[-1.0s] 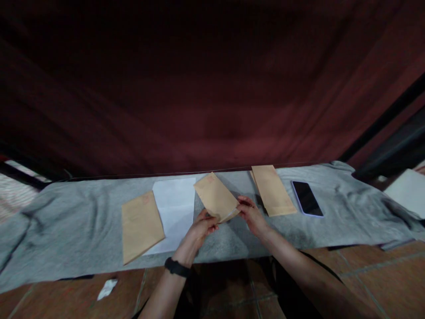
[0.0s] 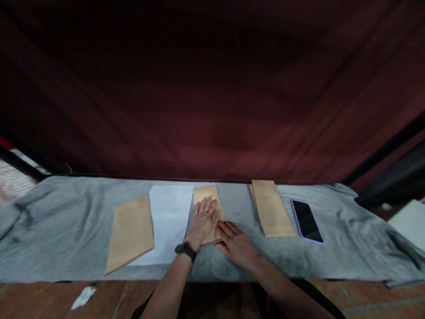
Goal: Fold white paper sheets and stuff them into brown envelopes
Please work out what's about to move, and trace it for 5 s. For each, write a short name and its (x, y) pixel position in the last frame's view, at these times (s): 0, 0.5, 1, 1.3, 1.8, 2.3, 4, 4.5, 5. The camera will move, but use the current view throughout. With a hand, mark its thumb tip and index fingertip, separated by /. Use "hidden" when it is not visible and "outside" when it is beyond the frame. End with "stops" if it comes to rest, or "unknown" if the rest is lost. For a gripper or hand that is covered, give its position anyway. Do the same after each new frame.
brown envelope: (209, 214) (209, 213) (209, 210) (209, 210) (209, 210) (209, 210) hidden (220, 198) (223, 211)
left hand: (214, 212)/(216, 201) (214, 207)/(216, 197) (213, 234)/(219, 223) (210, 248)/(215, 229) (207, 248)/(203, 228) (220, 232)/(222, 218) unknown
right hand: (217, 246)/(215, 229) (219, 239)/(215, 231) (223, 233)/(218, 229) (211, 248)/(209, 229) (222, 253)/(223, 230) (221, 253)/(224, 230) (217, 246)/(222, 226) (230, 223)/(225, 222) (224, 236)/(215, 246)

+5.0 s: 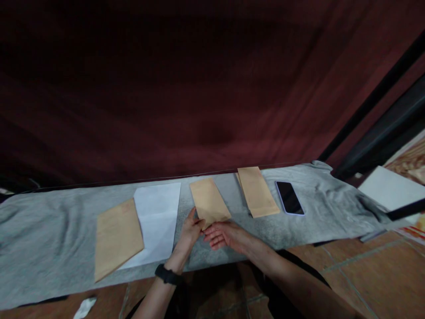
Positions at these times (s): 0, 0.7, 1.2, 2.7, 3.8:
brown envelope: (209, 202) (209, 206) (209, 206) (212, 200) (229, 184)
left hand: (206, 221)/(201, 207) (214, 214)/(215, 204) (214, 191)/(213, 182) (210, 216)/(206, 204) (216, 217)/(214, 208)
right hand: (212, 225)/(205, 235) (209, 243)/(209, 223) (208, 244)/(208, 222) unknown

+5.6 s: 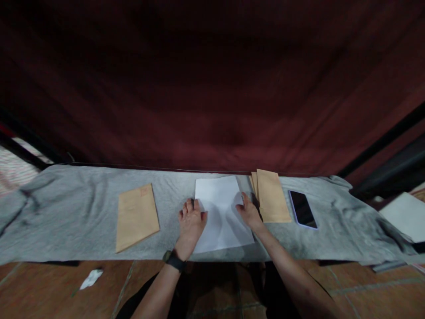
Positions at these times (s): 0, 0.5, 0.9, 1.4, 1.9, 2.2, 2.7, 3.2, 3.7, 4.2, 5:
white paper sheet: (220, 211) (220, 211) (220, 211) (220, 211) (220, 211) (220, 211) (220, 211) (219, 209) (216, 205) stops
left hand: (203, 212)/(197, 200) (215, 217)/(214, 203) (200, 215)/(193, 202) (203, 216)/(201, 204) (211, 191)/(209, 182) (197, 200)/(194, 191) (211, 251)/(222, 230) (207, 230)/(211, 231) (200, 207)/(198, 205) (196, 207)/(194, 198) (219, 207)/(216, 197)
right hand: (237, 205)/(238, 195) (226, 218)/(228, 205) (237, 221)/(239, 207) (235, 212)/(233, 203) (226, 202)/(229, 191) (233, 203)/(234, 193) (241, 212)/(236, 203) (249, 215)/(236, 210) (238, 212)/(236, 214) (241, 209)/(242, 196) (219, 212)/(216, 201)

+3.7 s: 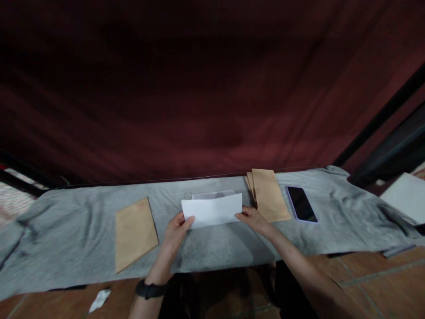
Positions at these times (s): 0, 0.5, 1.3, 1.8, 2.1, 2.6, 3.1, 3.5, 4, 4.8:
white paper sheet: (212, 211) (214, 208) (215, 208) (214, 209) (214, 209) (214, 210) (203, 202) (205, 216) (208, 215) (208, 211)
left hand: (195, 216)/(194, 214) (193, 216)/(190, 207) (216, 213)/(213, 202) (193, 215)/(188, 206) (194, 216)/(190, 210) (195, 220)/(192, 221) (209, 227)/(207, 223) (191, 233)/(196, 227) (198, 237)/(201, 223) (193, 217)/(191, 205)
right hand: (236, 215)/(234, 217) (239, 211)/(239, 198) (217, 217)/(213, 206) (231, 208)/(233, 197) (226, 212)/(226, 199) (226, 213)/(224, 202) (223, 222)/(211, 213) (227, 226)/(215, 225) (227, 222)/(225, 226) (219, 214)/(216, 205)

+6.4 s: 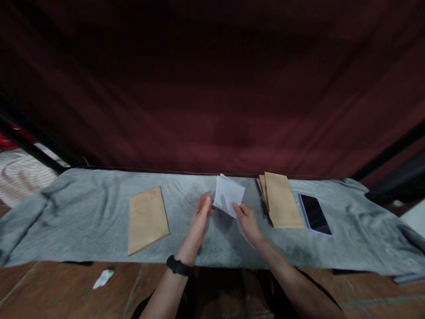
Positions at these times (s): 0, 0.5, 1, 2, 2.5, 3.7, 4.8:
white paper sheet: (228, 195) (219, 213) (221, 220) stops
brown envelope: (147, 219) (147, 219) (147, 219) (147, 219) (147, 219) (147, 219) (165, 203)
left hand: (209, 200)/(209, 195) (205, 214)/(204, 195) (209, 216)/(209, 196) (211, 222)/(206, 209) (226, 229)/(227, 213) (217, 226)/(212, 212) (160, 211)/(160, 205)
right hand: (233, 205)/(227, 206) (235, 211)/(237, 210) (235, 211)/(231, 206) (236, 220)/(235, 207) (231, 221)/(228, 207) (235, 219)/(234, 205) (224, 217)/(221, 206)

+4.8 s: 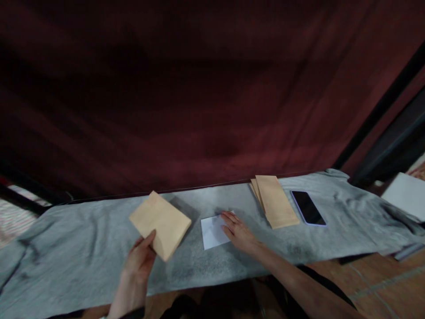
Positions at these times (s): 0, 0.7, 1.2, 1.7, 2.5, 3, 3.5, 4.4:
white paper sheet: (218, 229) (218, 229) (218, 229) (218, 229) (218, 229) (220, 231) (232, 195) (229, 222)
brown envelope: (161, 224) (201, 214) (209, 213) (213, 230) (197, 227) (182, 229) (184, 228) (201, 230)
left hand: (157, 234)/(156, 228) (204, 227)/(202, 222) (217, 232)/(215, 237) (219, 251)/(214, 215) (194, 241)/(191, 213) (176, 244)/(175, 216) (178, 245)/(178, 216) (201, 246)/(201, 213)
right hand: (223, 227)/(219, 217) (223, 219)/(222, 220) (228, 215)/(226, 214) unknown

